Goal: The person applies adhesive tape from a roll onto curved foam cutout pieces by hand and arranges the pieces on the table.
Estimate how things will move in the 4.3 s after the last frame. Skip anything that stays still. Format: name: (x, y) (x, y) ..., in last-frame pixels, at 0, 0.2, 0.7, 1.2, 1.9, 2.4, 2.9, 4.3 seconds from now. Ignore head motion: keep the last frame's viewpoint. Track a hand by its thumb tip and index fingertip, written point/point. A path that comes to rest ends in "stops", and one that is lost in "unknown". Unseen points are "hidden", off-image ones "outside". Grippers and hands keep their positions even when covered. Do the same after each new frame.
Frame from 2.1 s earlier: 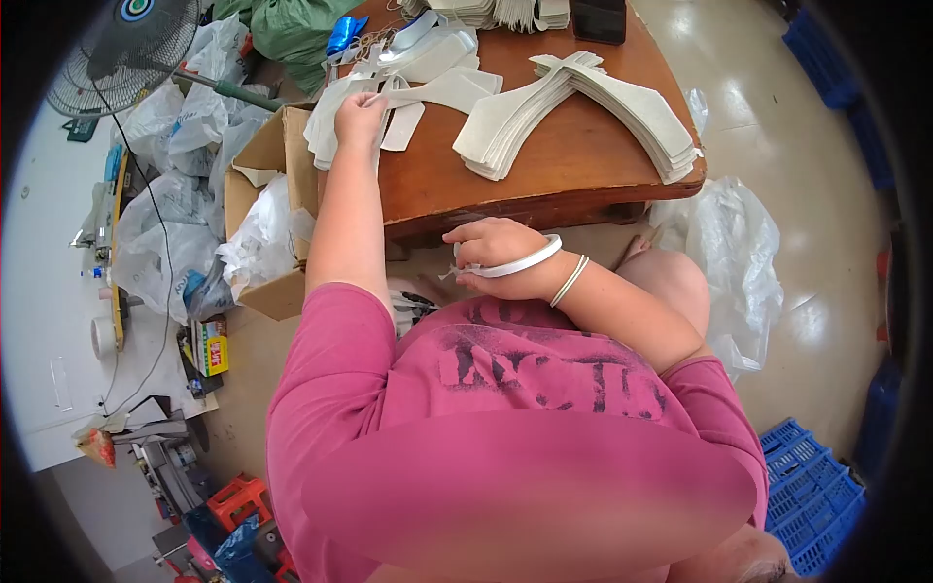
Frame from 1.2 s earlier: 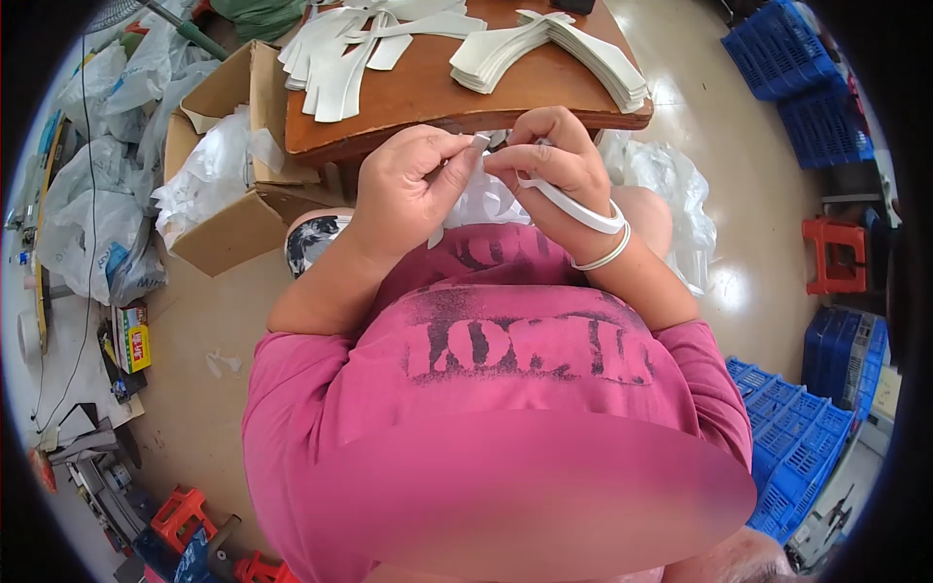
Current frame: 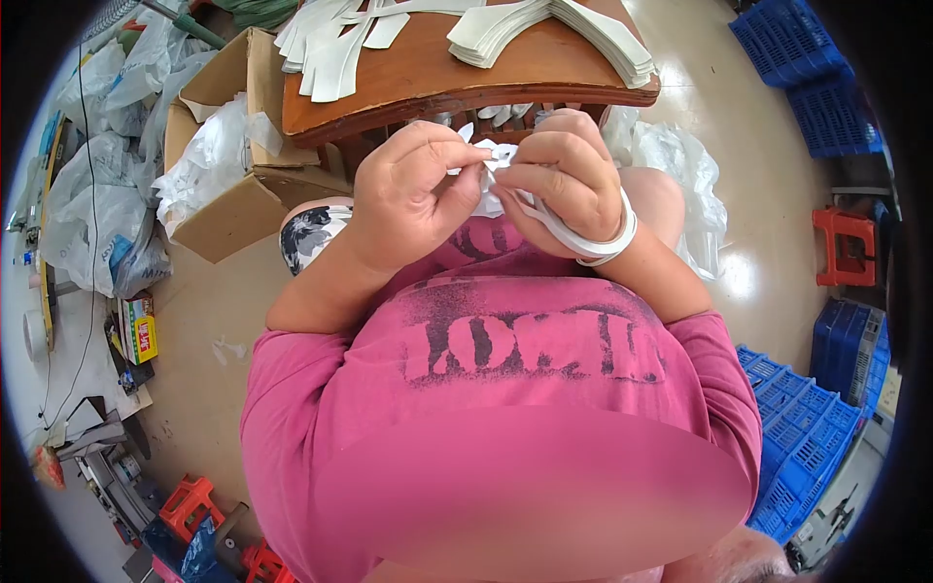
white adhesive tape roll: (580, 223) (576, 224) (577, 227) (580, 220) (581, 207) (581, 134) (620, 103) (665, 77)
cream cross-shaped foam cutout: (481, 163) (481, 161) (485, 153) (459, 130) (400, 91) (349, 20) outside outside
bunch of translucent white backing paper: (493, 175) (491, 172) (489, 167) (483, 168) (487, 187) (544, 164) (543, 136) (603, 119)
left hand: (469, 163)/(482, 152) (473, 164)/(480, 151) (474, 154)/(479, 150) (433, 102)/(451, 113) (348, 66)/(361, 72) (345, 5)/(353, 1) outside (513, 10)/outside
right hand: (511, 182)/(507, 173) (507, 175)/(501, 166) (514, 184)/(503, 159) (509, 189)/(514, 170) (519, 205)/(513, 197) (525, 149)/(540, 134) (580, 84)/(595, 93) (625, 53)/(643, 58)

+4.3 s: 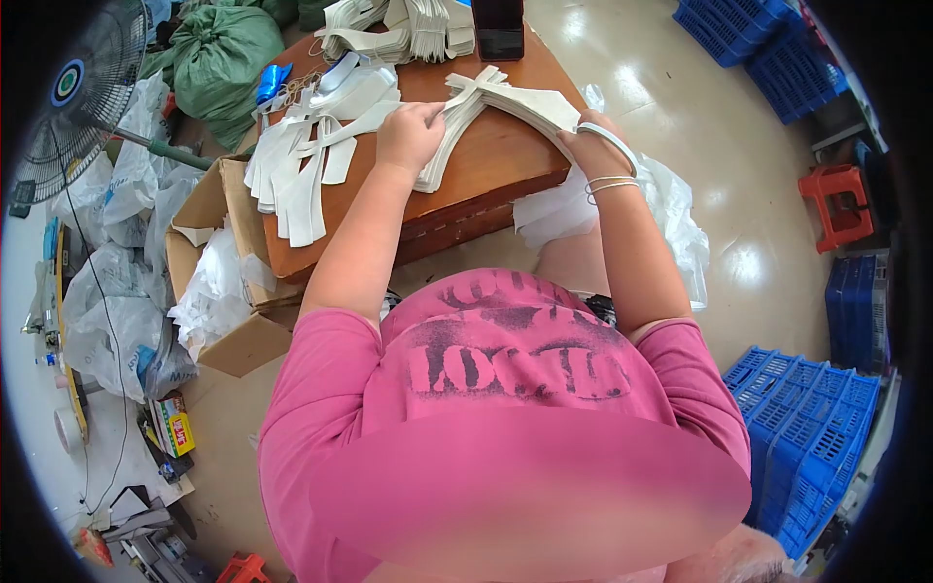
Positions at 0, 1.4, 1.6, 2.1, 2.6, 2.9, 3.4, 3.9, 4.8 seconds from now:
white adhesive tape roll: (608, 146) (525, 259) (505, 274) (501, 296) (491, 310) (500, 315) (498, 322) (505, 322) (502, 332)
cream cross-shaped foam cutout: hidden hidden (314, 142) (284, 165) (402, 308) (420, 289) (414, 272) (429, 288) (427, 288)
bunch of translucent white backing paper: (554, 211) (444, 272) (415, 280) (409, 298) (416, 301) (421, 321) (417, 318) (436, 308) (428, 272)
left hand: (446, 121)/(440, 103) (313, 161)/(299, 164) (327, 157)/(310, 156) (267, 150)/(261, 145) (408, 307)/(408, 292) (423, 284)/(426, 258) (404, 266)/(407, 256) (426, 287)/(426, 280) (422, 289)/(419, 284)
right hand: (563, 134)/(583, 130) (483, 257)/(479, 252) (451, 271)/(451, 266) (445, 289)/(434, 284) (432, 306)/(428, 301) (441, 295)/(436, 294) (445, 305)/(433, 303) (447, 297)/(438, 293) (444, 300)/(433, 292)

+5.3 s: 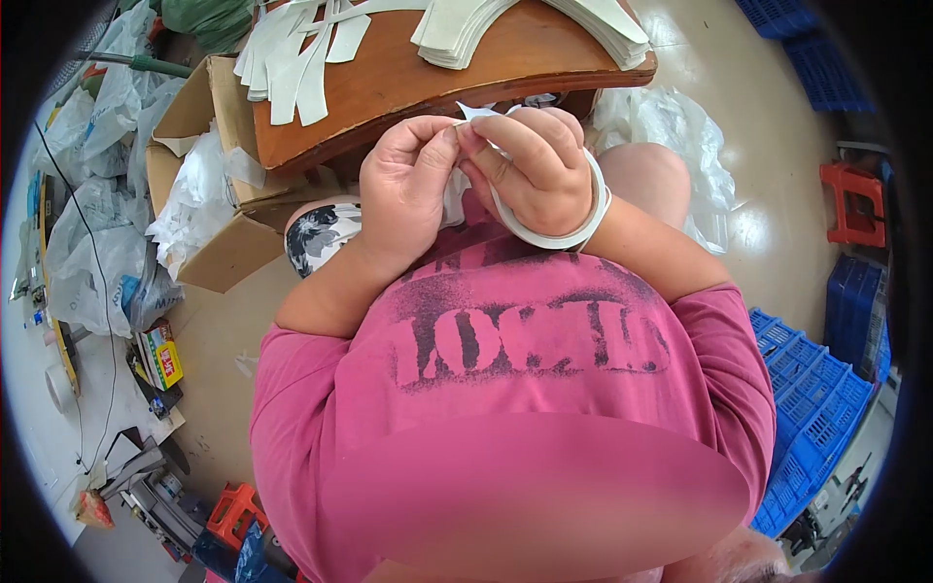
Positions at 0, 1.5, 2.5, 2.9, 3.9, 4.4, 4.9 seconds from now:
white adhesive tape roll: (554, 208) (581, 197) (593, 157) (579, 141) (634, 148) (623, 173) (669, 146)
cream cross-shaped foam cutout: (459, 138) (445, 139) (321, 69) (426, 39) (550, 59) (541, 73) (493, 111)
bunch of translucent white backing paper: (474, 120) (482, 159) (530, 155) (494, 170) (536, 178) (534, 176) (541, 170)
left hand: (446, 133)/(463, 127) (410, 92)/(439, 112) (269, 29)/(291, 24) outside (539, 164)/(550, 126) (519, 166)/(520, 151) (373, 80)/(384, 80)
right hand: (477, 158)/(471, 136) (501, 177)/(500, 164) (546, 176)/(557, 157) (511, 156)/(506, 123) (555, 188)/(560, 150) (528, 196)/(550, 165) (603, 149)/(620, 155)

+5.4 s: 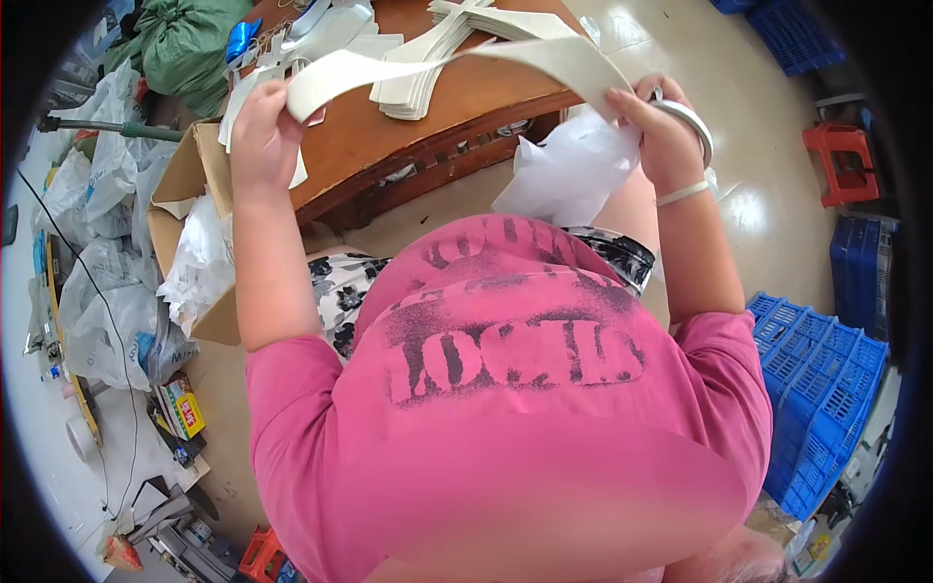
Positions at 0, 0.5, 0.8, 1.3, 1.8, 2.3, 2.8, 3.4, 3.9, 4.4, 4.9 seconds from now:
white adhesive tape roll: (685, 128) (628, 79) (626, 73) (625, 73) (635, 73) (559, 189) (547, 201) (484, 246) (527, 239) (529, 244) (523, 252)
cream cross-shaped foam cutout: (452, 58) (467, 10) (468, 8) (468, 6) (463, 8) (463, 8) (463, 8) (463, 8) hidden hidden hidden
cream cross-shaped foam cutout: hidden hidden hidden hidden hidden hidden (279, 88) (387, 207) (424, 194) (417, 208) (423, 217)
bunch of translucent white backing paper: (569, 171) (564, 133) (565, 129) (566, 129) (571, 132) (481, 181) (443, 201) (400, 203) (431, 218) (434, 207) (423, 209)
left hand: (274, 93)/(295, 85) (375, 75)/(376, 83) (388, 84)/(382, 87) (398, 69)/(393, 69) (365, 93)/(376, 104) (273, 121)/(270, 125) (288, 100)/(279, 107) (380, 205)/(375, 197) (421, 206)/(421, 193) (411, 237)/(424, 215) (419, 227)/(419, 215)
right hand: (615, 94)/(635, 102) (569, 46)/(590, 52) (572, 44)/(591, 50) (573, 45)/(592, 52) (581, 39)/(603, 53) (505, 191)/(503, 187) (489, 207)/(486, 200) (414, 267)/(406, 261) (451, 213)/(434, 205) (456, 210)/(434, 199) (454, 227)/(440, 217)

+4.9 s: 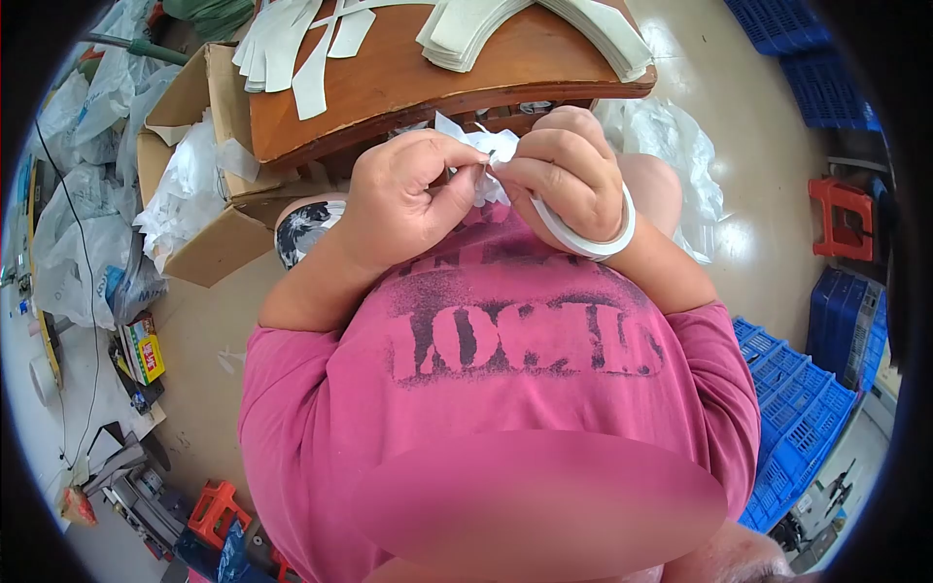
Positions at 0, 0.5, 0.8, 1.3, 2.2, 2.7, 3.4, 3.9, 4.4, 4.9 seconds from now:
white adhesive tape roll: (583, 222) (572, 221) (571, 219) (573, 215) (568, 218) (574, 217) (567, 205) (588, 213) (616, 172) (600, 118)
cream cross-shaped foam cutout: (481, 163) (477, 154) (474, 154) (473, 155) (478, 158) (476, 153) (461, 145) (441, 124) (250, 70) (472, 40)
bunch of translucent white backing paper: (484, 154) (477, 142) (479, 142) (476, 143) (478, 143) (480, 140) (475, 174) (482, 164) (515, 150) (542, 167)
left hand: (474, 173)/(478, 160) (477, 159)/(479, 154) (475, 157)/(478, 151) (471, 156)/(473, 154) (477, 162)/(477, 153) (473, 156)/(475, 149) (456, 132)/(469, 131) (413, 96)/(428, 103) (175, 71)/(203, 72) (487, 41)/(526, 30)
right hand: (509, 182)/(507, 165) (506, 185)/(504, 164) (505, 180)/(502, 160) (501, 182)/(499, 165) (500, 183)/(503, 170) (502, 185)/(499, 169) (493, 168)/(498, 158) (517, 180)/(513, 187) (580, 154)/(580, 150) (538, 127)/(558, 116)

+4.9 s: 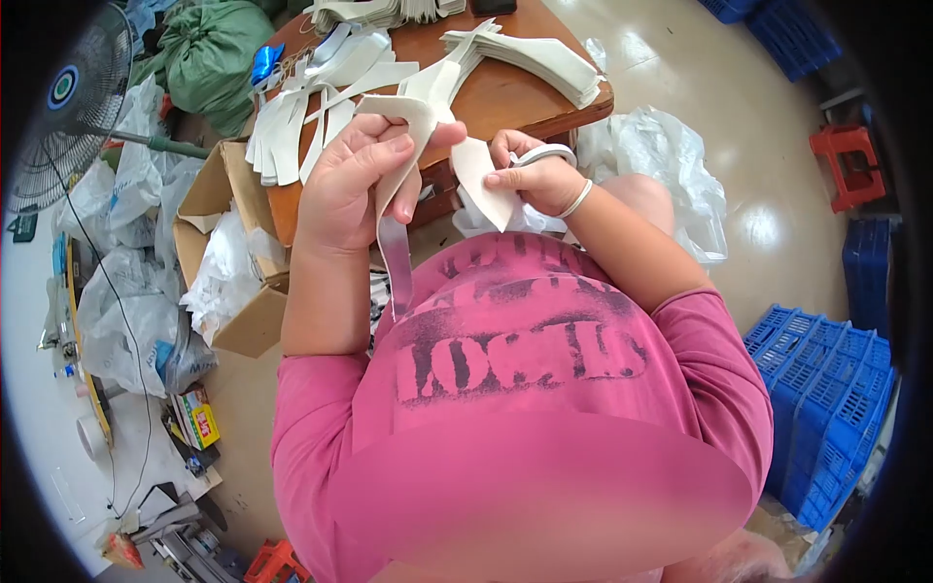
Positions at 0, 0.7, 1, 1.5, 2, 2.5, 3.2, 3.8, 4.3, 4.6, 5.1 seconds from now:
white adhesive tape roll: (544, 156) (642, 109) (638, 93) (598, 169) (543, 207) (538, 214) (527, 254) (539, 253) (532, 261) stops
cream cross-shaped foam cutout: (426, 117) (464, 16) (473, 34) (477, 39) (477, 39) (477, 39) (477, 39) hidden hidden hidden hidden
cream cross-shaped foam cutout: hidden hidden hidden hidden (322, 108) (275, 108) (425, 228) (442, 215) (437, 227) (438, 223) (442, 218)
bunch of translucent white backing paper: (503, 216) (567, 161) (587, 141) (622, 148) (453, 207) (448, 225) (449, 255) (467, 234) (456, 225) stops
left hand: (394, 141)/(426, 116) (443, 40)/(449, 38) (448, 50)/(448, 50) (351, 74)/(351, 79) (328, 127)/(312, 138) (281, 116)/(291, 121) (435, 229)/(437, 214) (445, 240)/(452, 218) (439, 230)/(441, 214) (440, 227)/(441, 217) (439, 220)/(440, 210)
right hand: (489, 181)/(508, 166) (578, 73)/(602, 81) (580, 62)/(601, 70) (545, 150)/(560, 144) (490, 214)/(496, 203) (485, 213)/(481, 209) (453, 237)/(446, 228) (473, 216)/(462, 210) (469, 237)/(456, 227) (467, 232)/(457, 216) (467, 236)/(462, 221)

